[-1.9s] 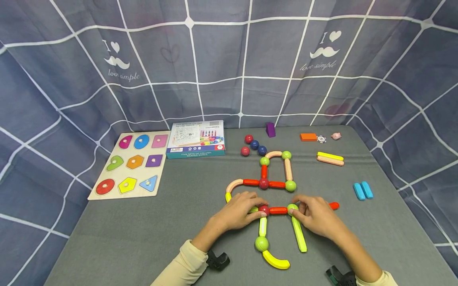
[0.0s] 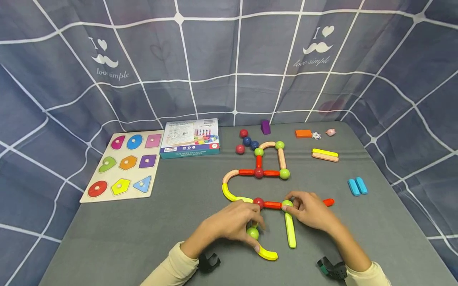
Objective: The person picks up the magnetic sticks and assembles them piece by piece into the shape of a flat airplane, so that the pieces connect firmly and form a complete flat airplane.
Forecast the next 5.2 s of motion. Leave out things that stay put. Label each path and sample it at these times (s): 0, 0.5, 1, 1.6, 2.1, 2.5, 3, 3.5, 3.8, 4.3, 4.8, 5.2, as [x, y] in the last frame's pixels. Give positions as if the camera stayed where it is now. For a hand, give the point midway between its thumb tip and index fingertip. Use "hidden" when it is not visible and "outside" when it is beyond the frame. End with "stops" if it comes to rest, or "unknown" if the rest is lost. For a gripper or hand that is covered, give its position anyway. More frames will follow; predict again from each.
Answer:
red magnetic ball: [240, 149] [240, 149] [240, 149] [241, 149] [254, 162] [287, 231] [288, 242] [291, 244] stops
left hand: [260, 242] [259, 250] [253, 188] [241, 148] [255, 165] [288, 236] [289, 248] [279, 251] [271, 254] [276, 252] [279, 254] [294, 248]

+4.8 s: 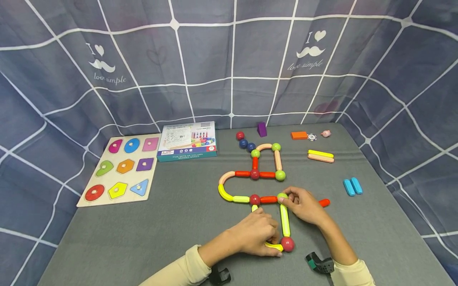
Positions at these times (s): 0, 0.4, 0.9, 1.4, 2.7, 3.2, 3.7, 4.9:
magnetic stick and ball airplane assembly: [257, 192] [257, 193] [257, 192] [257, 192] [243, 201] [232, 198] stops
red magnetic ball: [287, 244] [287, 245] [288, 244] [287, 244] [282, 244] [266, 243] [261, 252] [260, 255]
left hand: [275, 254] [290, 248] [290, 246] [235, 175] [211, 188] [203, 182] [231, 208] [245, 184]
right hand: [279, 199] [279, 199] [280, 199] [279, 198] [259, 189] [249, 188] [252, 203] [320, 162]

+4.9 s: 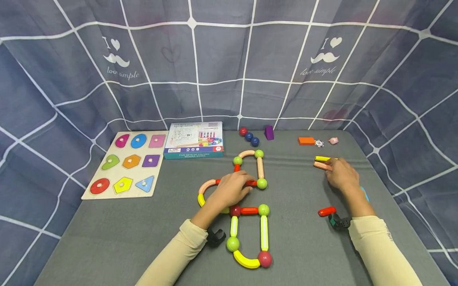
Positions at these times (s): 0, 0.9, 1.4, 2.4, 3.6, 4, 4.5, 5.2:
long peach magnetic stick: [325, 167] [279, 178] [280, 185] [280, 190] stops
long yellow magnetic stick: [325, 159] [325, 159] [325, 159] [326, 159] [284, 207] [282, 206] stops
left hand: [252, 187] [252, 185] [253, 186] [258, 193] [266, 212] stops
right hand: [328, 169] [277, 181] [278, 188] [313, 161] [284, 211] [281, 211] [280, 208] [286, 201]

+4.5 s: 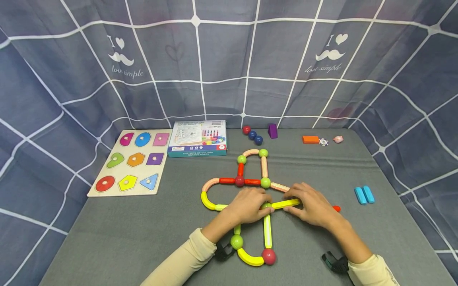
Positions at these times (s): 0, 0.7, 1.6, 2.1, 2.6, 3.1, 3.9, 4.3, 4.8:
dark blue magnetic ball: [258, 140] [258, 140] [258, 140] [258, 140] [258, 140] [258, 140] [267, 145] [272, 148] [300, 182]
right hand: [284, 207] [290, 200] [323, 209] [330, 207] [305, 173] [257, 141] [267, 143] [270, 148] [296, 183]

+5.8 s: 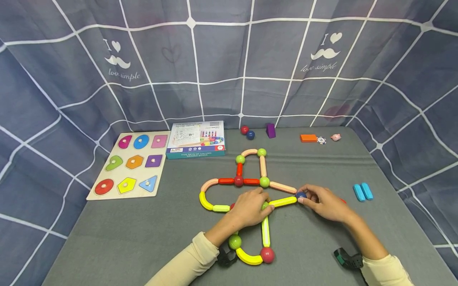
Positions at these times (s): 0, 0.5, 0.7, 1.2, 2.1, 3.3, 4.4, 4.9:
left hand: [270, 207] [271, 207] [270, 207] [271, 207] [272, 200] [281, 190] [214, 182] [213, 181]
right hand: [298, 199] [291, 189] [286, 191] [286, 195] [296, 199] [297, 198] [296, 196] [296, 191]

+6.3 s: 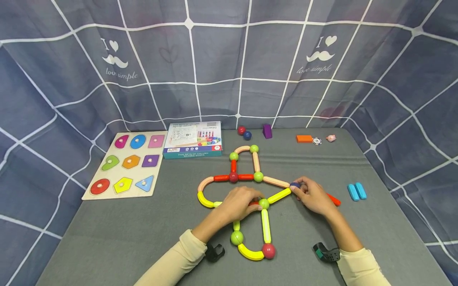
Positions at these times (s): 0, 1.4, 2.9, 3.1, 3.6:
long yellow magnetic stick: [279, 195] [280, 196] [286, 190] stops
short red magnetic stick: [333, 199] [313, 184] [303, 179] stops
short light blue magnetic stick: [353, 192] [353, 192] [354, 189] [352, 190] [313, 197]
left hand: [263, 206] [292, 185] stops
right hand: [292, 187] [310, 180] [355, 187] [354, 193] [314, 201]

